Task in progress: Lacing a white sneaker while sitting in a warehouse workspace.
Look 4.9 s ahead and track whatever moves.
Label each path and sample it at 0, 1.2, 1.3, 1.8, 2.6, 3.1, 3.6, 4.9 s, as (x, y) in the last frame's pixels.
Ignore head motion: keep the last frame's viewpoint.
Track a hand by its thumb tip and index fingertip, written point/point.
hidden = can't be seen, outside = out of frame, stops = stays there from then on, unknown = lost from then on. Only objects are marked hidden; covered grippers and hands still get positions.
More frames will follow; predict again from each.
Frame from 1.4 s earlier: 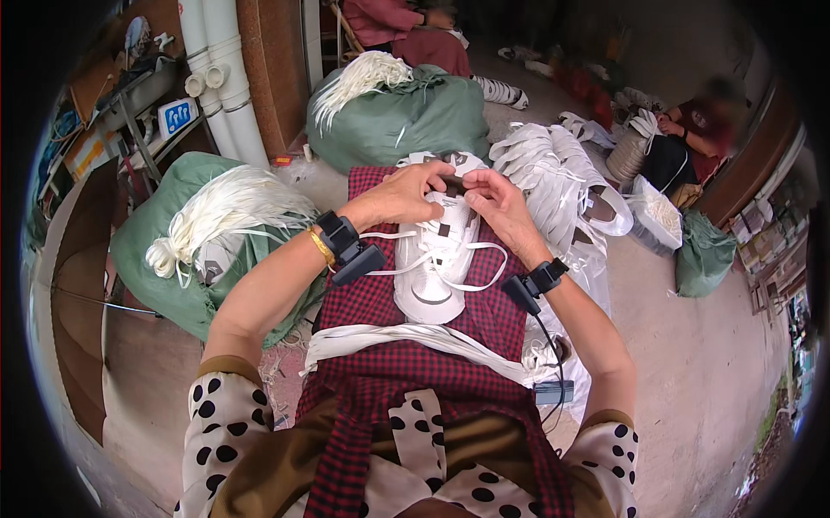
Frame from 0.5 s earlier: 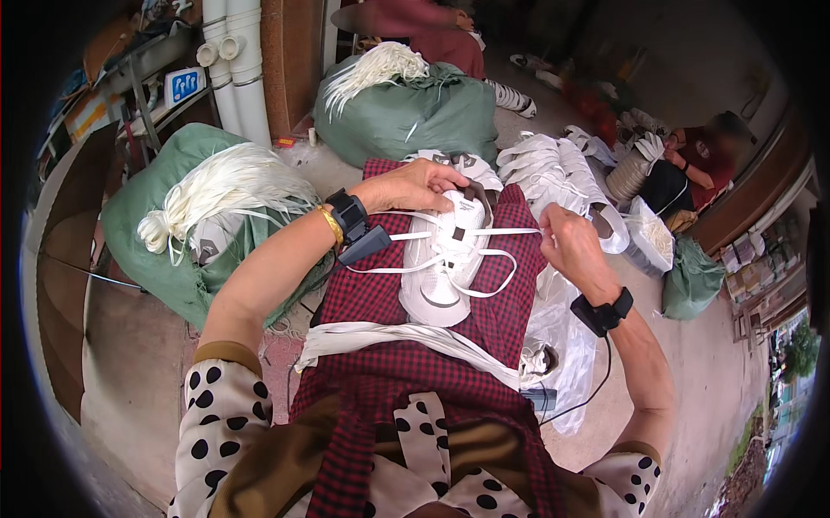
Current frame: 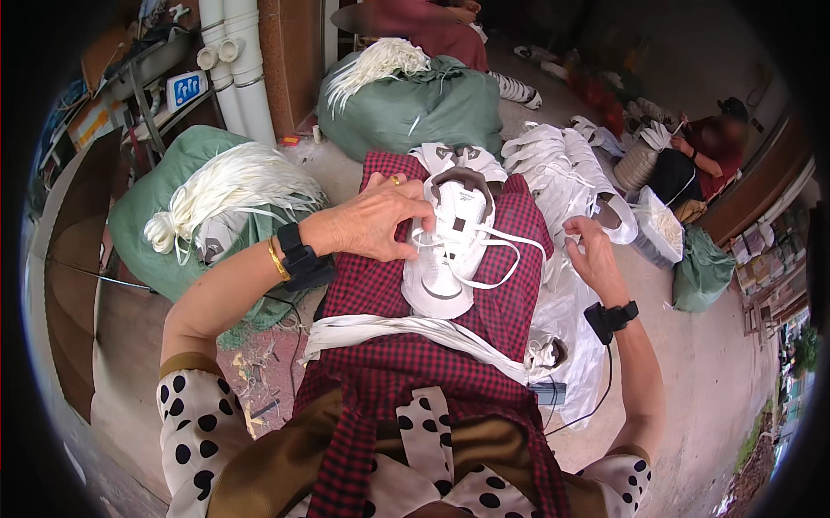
flat white shoelace: (460, 246) (460, 232) (460, 234) (445, 229) (436, 225) (449, 239) stops
left hand: (406, 246)/(411, 229) (429, 221)/(429, 200) (428, 211)/(420, 198) (364, 174)/(352, 178) (356, 179)/(355, 165) (440, 253)/(437, 211) (440, 254)/(438, 210) (432, 218)/(428, 209)
right hand: (572, 244)/(572, 232) (540, 223)/(544, 220) (530, 218)/(534, 205) (493, 220)/(484, 206) (493, 231)/(481, 216) (475, 243)/(474, 237) (477, 257)/(476, 248) (492, 247)/(484, 229)

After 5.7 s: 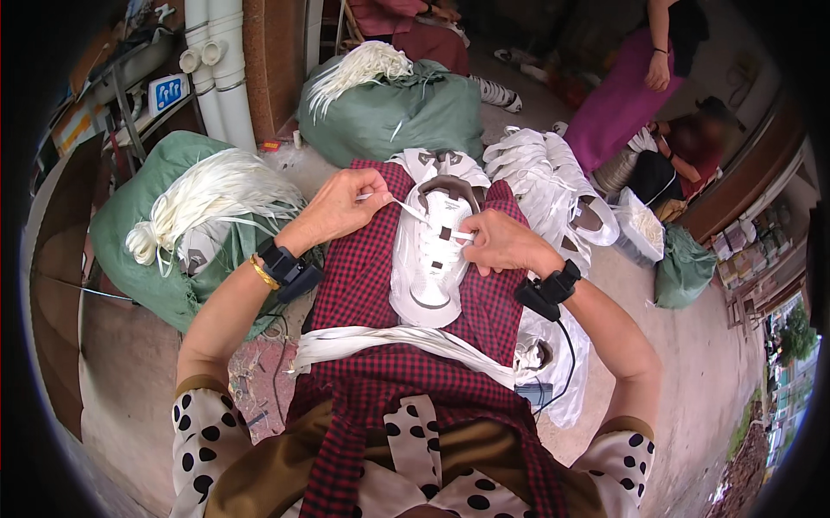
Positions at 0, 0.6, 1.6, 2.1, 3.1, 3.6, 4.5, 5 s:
left hand: (387, 196)/(379, 198) (401, 204)/(395, 210) (412, 224)/(405, 221) (384, 215)/(380, 214) (221, 172)/(222, 169) unknown
right hand: (473, 253)/(467, 249) (454, 242)/(465, 254) (450, 238)/(456, 251) (476, 239)/(488, 254) (606, 273)/(609, 272) (643, 287)/(644, 279) (484, 223)/(487, 223) (478, 239)/(482, 241)

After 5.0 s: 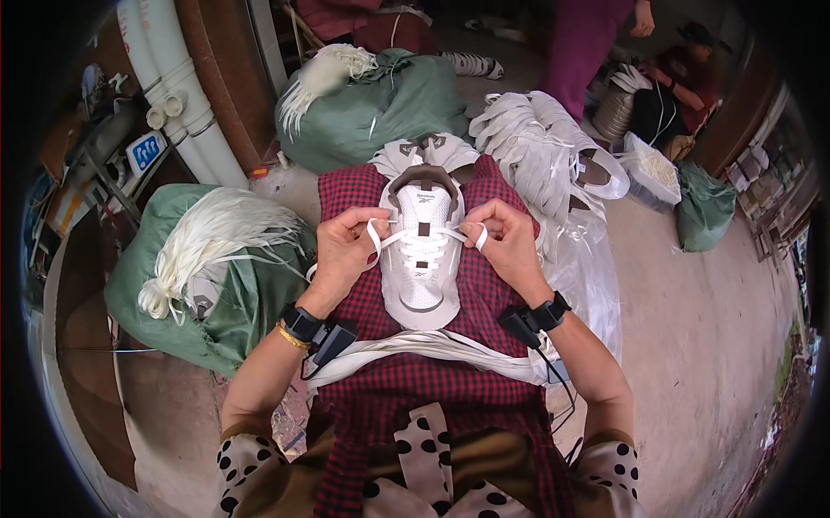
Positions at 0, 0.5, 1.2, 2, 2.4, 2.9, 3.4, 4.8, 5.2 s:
white sneaker upper: (421, 251) (422, 251) (424, 250) (421, 251) (409, 254) (393, 247) (404, 251) (421, 255) (421, 255)
flat white shoelace: (423, 242) (423, 240) (424, 241) (422, 242) (411, 244) (394, 235) (408, 233) (426, 241) (424, 242)
left hand: (383, 221)/(387, 215) (384, 226)/(386, 220) (388, 221)/(390, 216) (380, 221)/(390, 220) (385, 221)/(374, 210) (368, 217)/(361, 208) (397, 179)/(389, 179) (469, 142)/(468, 165) (481, 151)/(478, 170)
right hand: (466, 225)/(471, 226) (463, 229)/(471, 228) (457, 233)/(452, 210) (471, 222)/(456, 221) (437, 224)/(440, 215) (419, 225)/(417, 206) (412, 150)/(419, 154) (453, 141)/(446, 140) (448, 178)/(441, 177)

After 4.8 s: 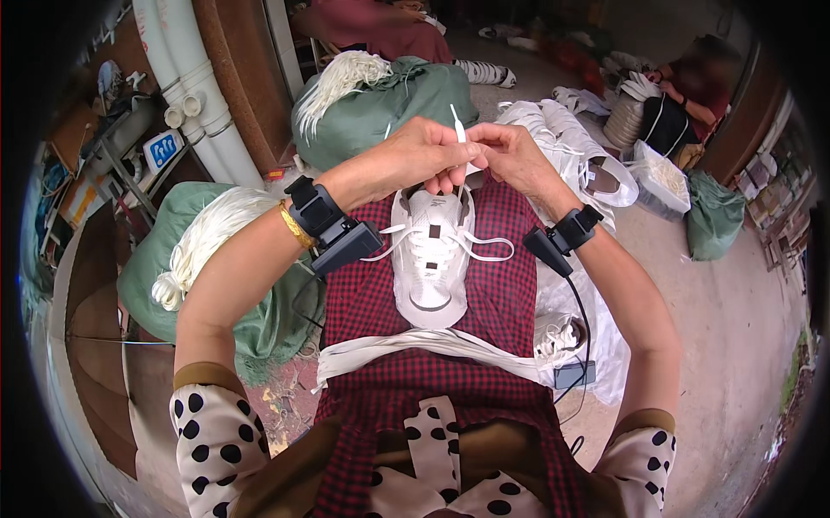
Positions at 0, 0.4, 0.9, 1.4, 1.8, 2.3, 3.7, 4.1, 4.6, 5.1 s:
left hand: (478, 147)/(477, 169) (489, 155)/(487, 173) (481, 140)/(480, 159) (317, 137)/(335, 143) (315, 208)/(311, 203) (404, 247)/(399, 236) (381, 218)/(393, 194) (289, 197)/(297, 183) (283, 182)/(287, 171) (444, 207)/(453, 208)
right hand: (464, 146)/(457, 145) (459, 182)/(452, 180) (471, 183)/(477, 179) (549, 168)/(528, 179) (549, 218)/(554, 226) (482, 227)/(481, 213) (489, 219)/(488, 212) (565, 203)/(563, 196) (597, 186)/(596, 176) (481, 221)/(482, 219)

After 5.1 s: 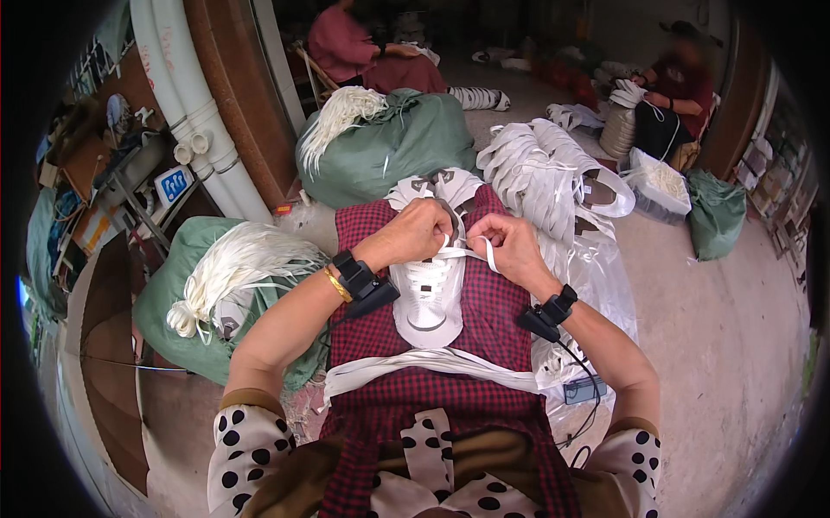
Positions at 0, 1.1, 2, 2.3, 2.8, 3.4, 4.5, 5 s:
flat white shoelace: (434, 267) (428, 254) (429, 252) (431, 253) (430, 257) (430, 268) (419, 259) (419, 259)
left hand: (437, 233)/(446, 233) (402, 204)/(409, 203) (391, 225)/(398, 220) (388, 236)/(394, 228) (395, 239)/(400, 235) (402, 242)/(401, 231) (308, 278)/(300, 211) outside
right hand: (473, 243)/(474, 242) (472, 239)/(465, 238) (482, 236)/(473, 229) (495, 240)/(487, 217) (433, 214)/(435, 206) (420, 240)/(401, 213) (566, 364)/(626, 190) unknown

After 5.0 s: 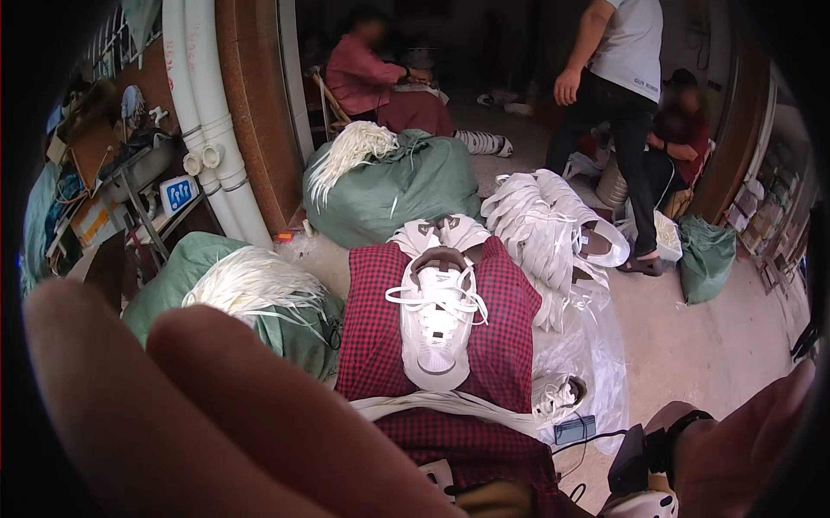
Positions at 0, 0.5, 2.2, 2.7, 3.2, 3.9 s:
white sneaker upper: (437, 321) (437, 321) (437, 321) (437, 321) (437, 321) (488, 271)
flat white shoelace: (437, 304) (437, 304) (437, 304) (437, 304) (437, 304) (508, 250)

